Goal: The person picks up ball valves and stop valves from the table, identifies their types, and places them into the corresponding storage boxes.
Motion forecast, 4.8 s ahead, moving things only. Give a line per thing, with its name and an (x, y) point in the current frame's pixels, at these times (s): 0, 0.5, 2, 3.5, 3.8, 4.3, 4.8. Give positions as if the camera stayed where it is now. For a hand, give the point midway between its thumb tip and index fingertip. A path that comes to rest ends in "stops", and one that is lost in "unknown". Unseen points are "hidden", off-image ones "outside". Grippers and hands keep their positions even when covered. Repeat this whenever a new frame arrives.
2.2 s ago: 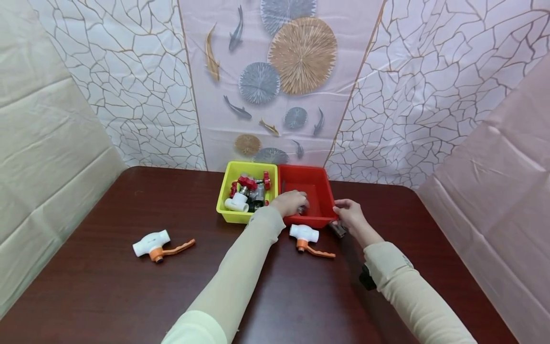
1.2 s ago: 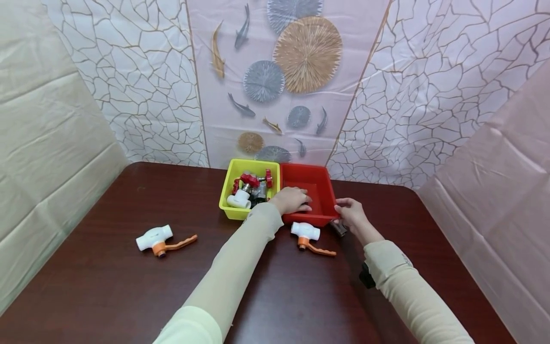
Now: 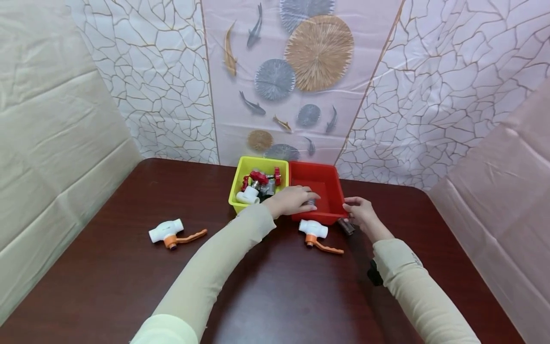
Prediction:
left hand: (321, 204) (312, 206) (295, 213) stops
right hand: (347, 202) (348, 202) (335, 215) (311, 230) stops

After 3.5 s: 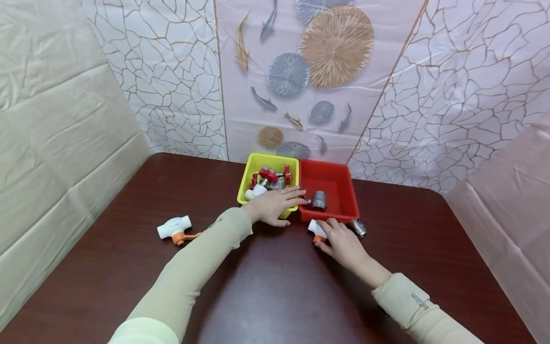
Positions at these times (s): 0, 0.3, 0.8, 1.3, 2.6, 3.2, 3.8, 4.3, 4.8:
white ball valve with orange handle: (320, 232) (318, 232) (317, 233) (320, 233) (319, 220) (323, 203) (323, 188) (324, 177) (326, 176)
right hand: (321, 232) (319, 232) (318, 235) (321, 234) (319, 221) (323, 205) (324, 189) (326, 180) (328, 176)

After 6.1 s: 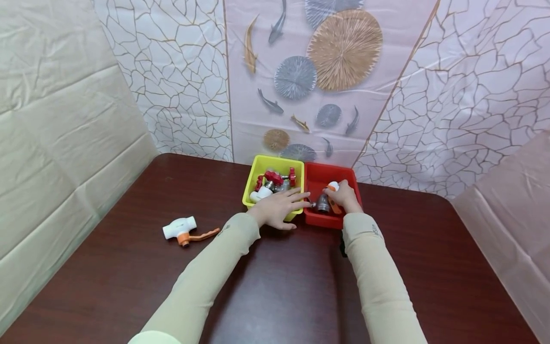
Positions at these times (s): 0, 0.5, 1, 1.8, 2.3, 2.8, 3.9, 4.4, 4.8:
right hand: (337, 187) (336, 190) (334, 188) (335, 192) (335, 190) (338, 189) (342, 189) (347, 192) (356, 195)

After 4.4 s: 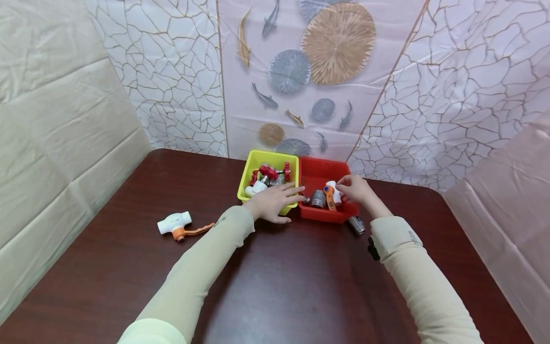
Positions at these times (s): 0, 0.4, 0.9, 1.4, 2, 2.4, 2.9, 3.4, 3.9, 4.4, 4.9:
right hand: (341, 186) (350, 189) (361, 194) (366, 196) (365, 200) (362, 201) stops

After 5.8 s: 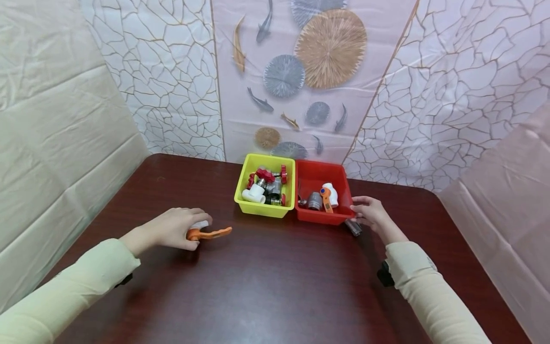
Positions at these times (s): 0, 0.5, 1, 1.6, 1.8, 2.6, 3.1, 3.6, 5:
white ball valve with orange handle: (195, 228) (217, 221) (248, 215) (289, 198) (299, 192) (324, 172) (336, 171) (334, 173) (328, 183)
left hand: (210, 233) (231, 226) (260, 219) (298, 201) (308, 196) (332, 176) (344, 174) (338, 176) (329, 189)

